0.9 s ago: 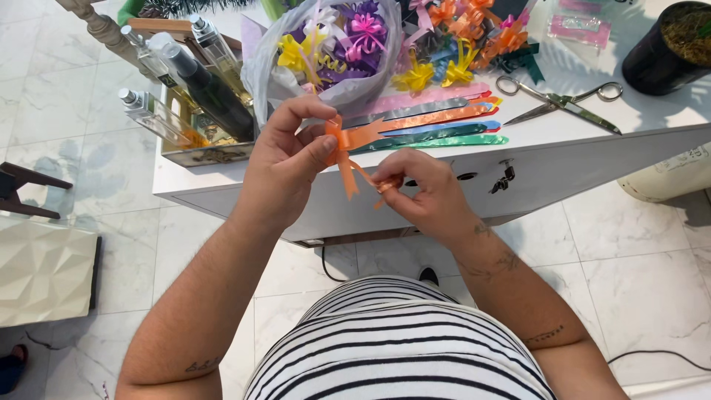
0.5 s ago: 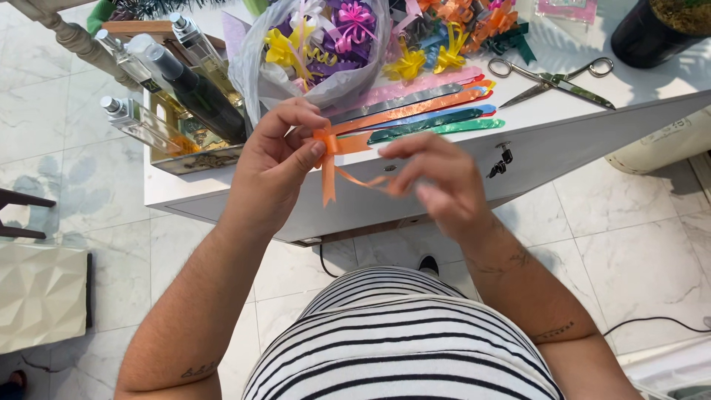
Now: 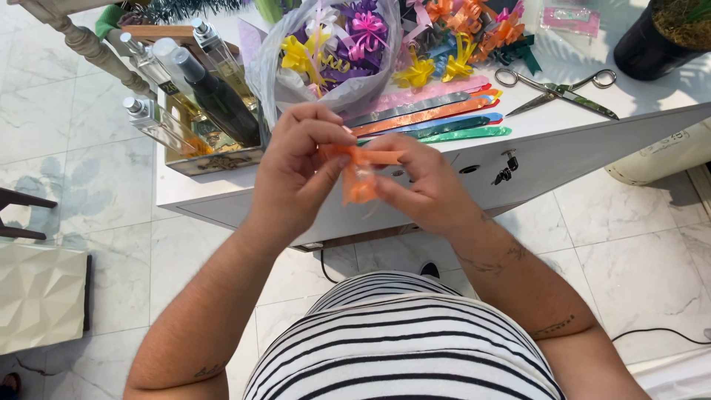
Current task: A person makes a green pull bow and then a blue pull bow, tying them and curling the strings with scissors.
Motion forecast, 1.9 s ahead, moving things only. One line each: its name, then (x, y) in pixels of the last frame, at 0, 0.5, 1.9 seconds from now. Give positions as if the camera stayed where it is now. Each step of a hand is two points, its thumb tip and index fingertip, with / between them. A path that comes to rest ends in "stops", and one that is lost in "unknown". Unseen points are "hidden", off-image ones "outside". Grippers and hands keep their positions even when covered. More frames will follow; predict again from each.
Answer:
orange ribbon pull bow: (353, 161) (356, 175) (332, 152)
left hand: (347, 151)/(350, 135) (347, 168)/(351, 155) (333, 154)/(326, 130)
right hand: (368, 177)/(362, 163) (356, 190)/(357, 182) (442, 176)/(430, 185)

